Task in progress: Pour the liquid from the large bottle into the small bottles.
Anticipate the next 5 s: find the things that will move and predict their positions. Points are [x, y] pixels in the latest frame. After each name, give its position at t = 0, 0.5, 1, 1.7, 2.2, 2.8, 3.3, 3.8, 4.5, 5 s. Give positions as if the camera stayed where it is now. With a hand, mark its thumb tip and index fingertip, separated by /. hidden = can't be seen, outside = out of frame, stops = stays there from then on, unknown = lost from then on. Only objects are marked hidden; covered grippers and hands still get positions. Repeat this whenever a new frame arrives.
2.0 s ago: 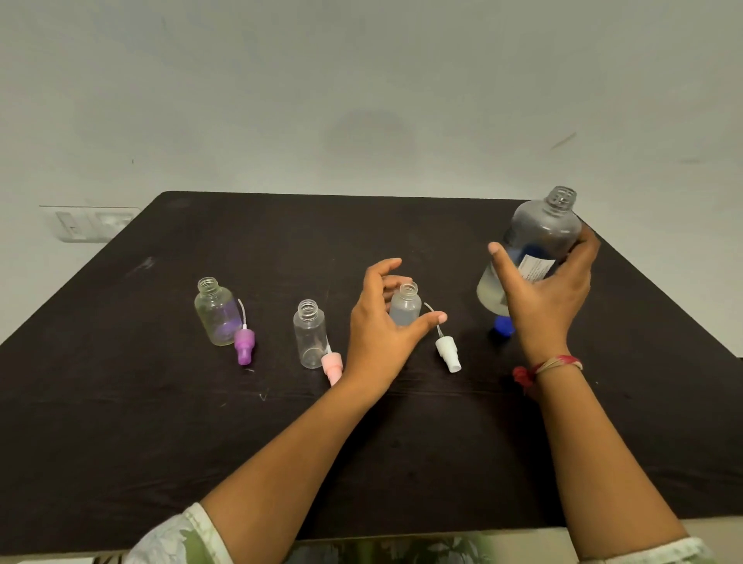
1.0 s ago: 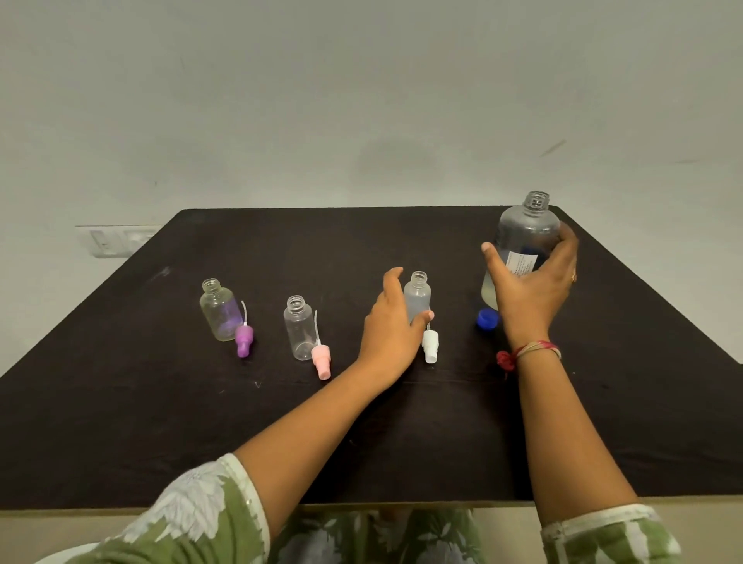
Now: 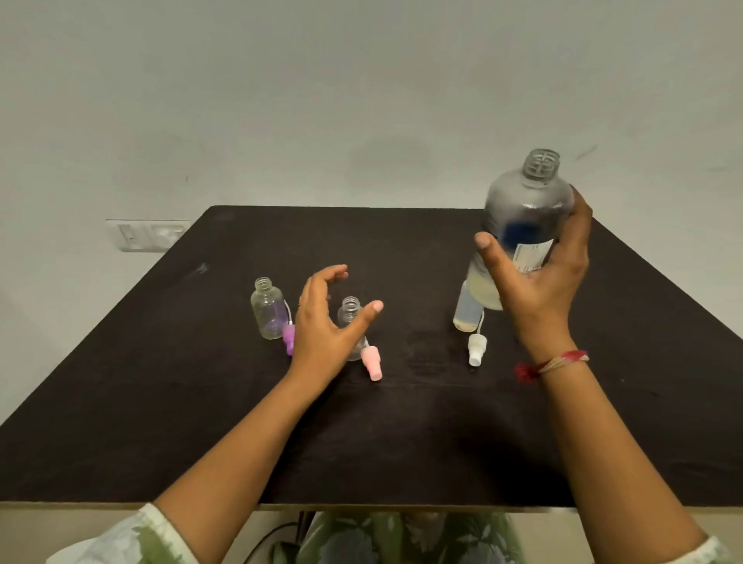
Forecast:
large clear bottle with blue label: [521, 230] [389, 244] [384, 263] [399, 266] [401, 268] [405, 264] [408, 260] [411, 258] stops
small clear bottle: [352, 326] [347, 322] [339, 309] [350, 313] [345, 314] stops
left hand: [379, 303]/[349, 268] [371, 314]/[346, 297] [350, 292]/[340, 285] [358, 289]/[354, 284] stops
right hand: [481, 228]/[545, 190] [358, 258]/[403, 212] [362, 287]/[393, 233] [389, 290]/[388, 237] [392, 293]/[386, 241] [395, 288]/[381, 242] [399, 286]/[383, 240] [402, 284]/[382, 238] stops

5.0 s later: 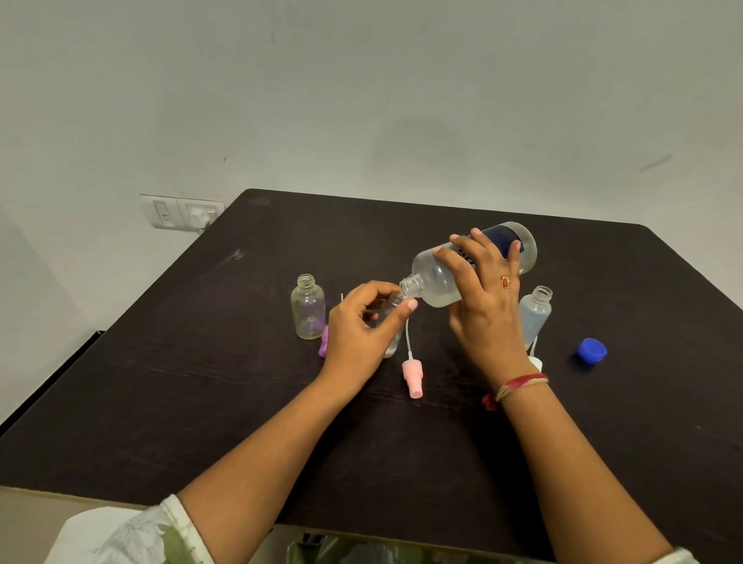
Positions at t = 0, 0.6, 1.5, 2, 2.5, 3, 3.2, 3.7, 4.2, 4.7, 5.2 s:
large clear bottle with blue label: [470, 265] [469, 265] [454, 287] [449, 284] [446, 270] [451, 274] [447, 278] [444, 243] [442, 267] [455, 266] [458, 262]
right hand: [458, 292]/[441, 242] [455, 293]/[442, 243] [425, 283]/[476, 252] [415, 292]/[468, 244] [419, 293]/[464, 239] [418, 284]/[471, 236] [415, 282]/[470, 239] [417, 267]/[459, 213] [438, 293]/[432, 238] [445, 295]/[432, 244] [450, 292]/[430, 242]

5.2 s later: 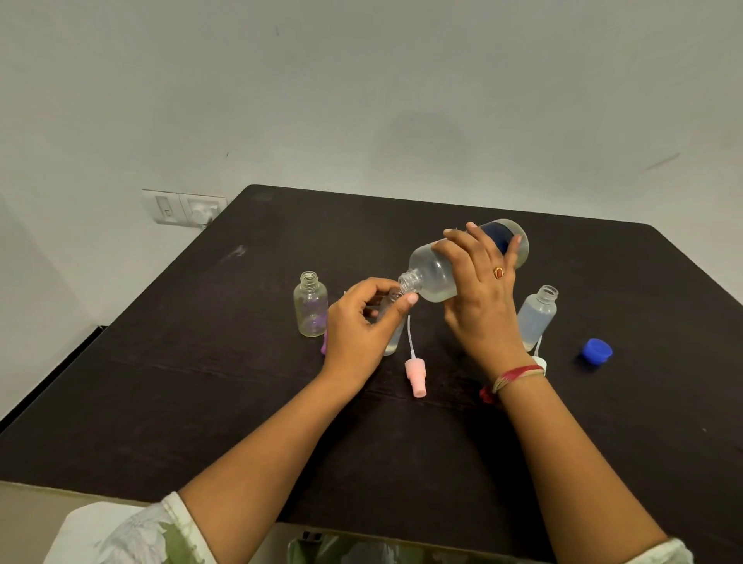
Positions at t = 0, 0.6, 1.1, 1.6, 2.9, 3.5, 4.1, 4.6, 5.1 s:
large clear bottle with blue label: [464, 261] [468, 258] [468, 257] [460, 265] [457, 273] [456, 276] [499, 311] [512, 350] [519, 350]
small yellowish bottle with purple print: [311, 305] [311, 305] [311, 305] [311, 305] [311, 305] [299, 295] [426, 403] stops
left hand: [412, 294]/[403, 290] [413, 295]/[404, 290] [413, 295]/[404, 290] [411, 293]/[405, 287] [404, 288]/[358, 246] [312, 267]/[298, 276] [446, 376]/[438, 373] [456, 385]/[455, 363] [447, 383]/[439, 362]
right hand: [455, 291]/[436, 239] [460, 288]/[436, 238] [461, 288]/[437, 239] [450, 290]/[439, 239] [431, 269]/[483, 239] [427, 275]/[478, 237] [452, 337]/[517, 268] [492, 373]/[500, 309] [500, 373]/[493, 316]

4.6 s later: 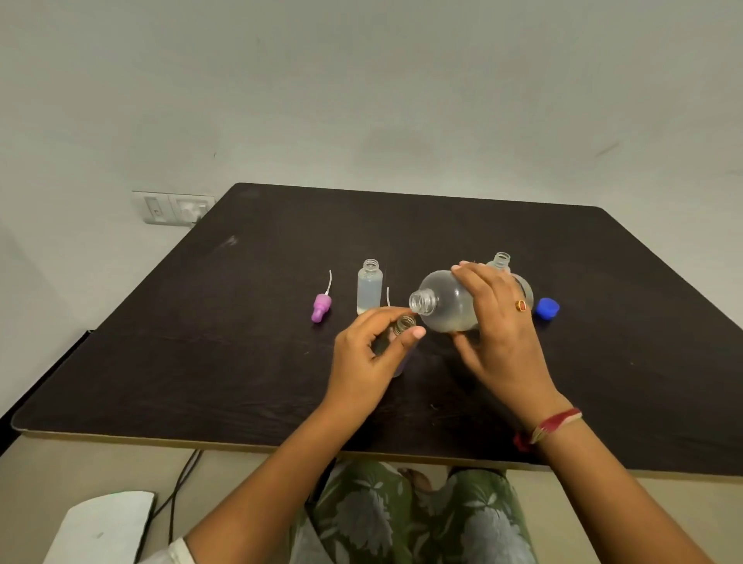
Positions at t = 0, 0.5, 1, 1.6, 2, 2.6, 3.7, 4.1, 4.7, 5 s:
large clear bottle with blue label: [468, 301] [474, 301] [476, 292] [477, 287] [476, 282] [476, 281] [467, 296] [489, 298] [487, 298] [471, 290]
left hand: [421, 325]/[421, 311] [415, 327]/[408, 310] [414, 330]/[408, 313] [417, 328]/[409, 313] [417, 327]/[408, 311] [415, 326]/[407, 308] [412, 326]/[406, 309] [414, 326]/[406, 310] [417, 327]/[401, 303] [421, 329]/[397, 300]
right hand: [455, 324]/[456, 266] [461, 324]/[451, 272] [465, 321]/[445, 269] [465, 316]/[442, 269] [468, 308]/[443, 264] [465, 308]/[440, 264] [448, 319]/[459, 262] [459, 299]/[509, 261] [452, 305]/[508, 257] [435, 320]/[481, 255]

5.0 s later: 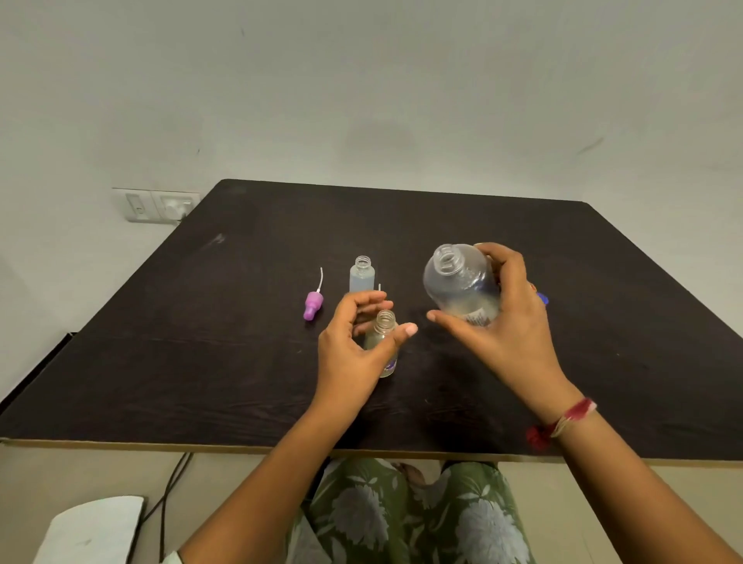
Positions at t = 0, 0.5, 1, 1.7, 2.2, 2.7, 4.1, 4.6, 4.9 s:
large clear bottle with blue label: [463, 285] [454, 298] [462, 292] [465, 279] [464, 275] [464, 271] [458, 253] [459, 261] [443, 290]
right hand: [429, 315]/[473, 250] [438, 323]/[441, 268] [450, 309]/[434, 267] [455, 305]/[429, 261] [461, 295]/[426, 260] [459, 296]/[423, 258] [462, 279]/[411, 256] [461, 277]/[413, 252] [429, 317]/[442, 258]

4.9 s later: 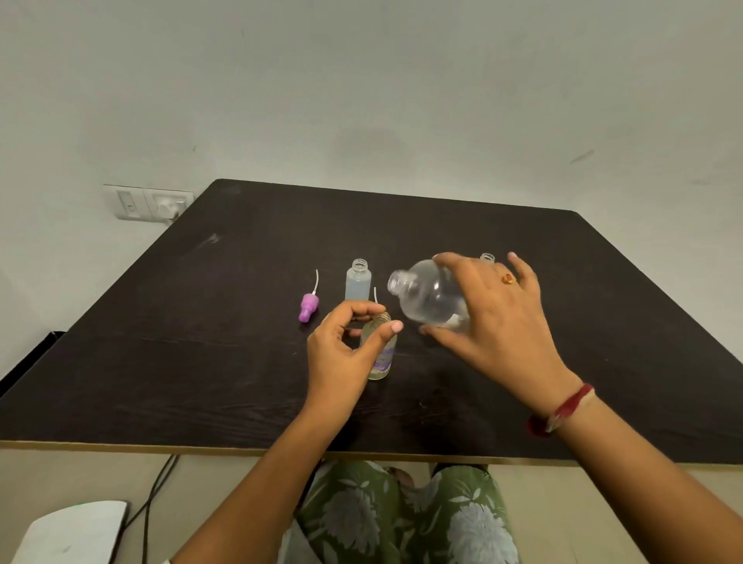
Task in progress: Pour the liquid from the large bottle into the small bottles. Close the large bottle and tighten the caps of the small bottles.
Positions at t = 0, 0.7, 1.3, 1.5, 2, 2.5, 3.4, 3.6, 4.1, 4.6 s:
large clear bottle with blue label: [439, 294] [471, 322] [457, 315] stops
small yellowish bottle with purple print: [378, 347] [376, 341] [313, 308] [278, 280] [270, 263] [274, 262] [281, 260] stops
blue screw cap: [531, 306] [531, 306] [531, 306] [531, 306] [531, 306] [531, 306] [531, 306] [531, 306] [521, 309] [545, 287]
left hand: [399, 323]/[385, 311] [418, 348]/[379, 303] [350, 307]/[298, 266] [309, 277]/[260, 240] [294, 261]/[255, 226] [295, 264]/[249, 223] [487, 320]/[447, 258] [475, 322]/[446, 266] stops
right hand: [424, 321]/[438, 262] [448, 323]/[495, 285] [428, 335]/[476, 289] [420, 340]/[463, 300] [424, 345]/[463, 302] [425, 344]/[461, 309] [431, 348]/[467, 297] [439, 368]/[471, 315] [506, 321]/[519, 304] [532, 287]/[555, 281]

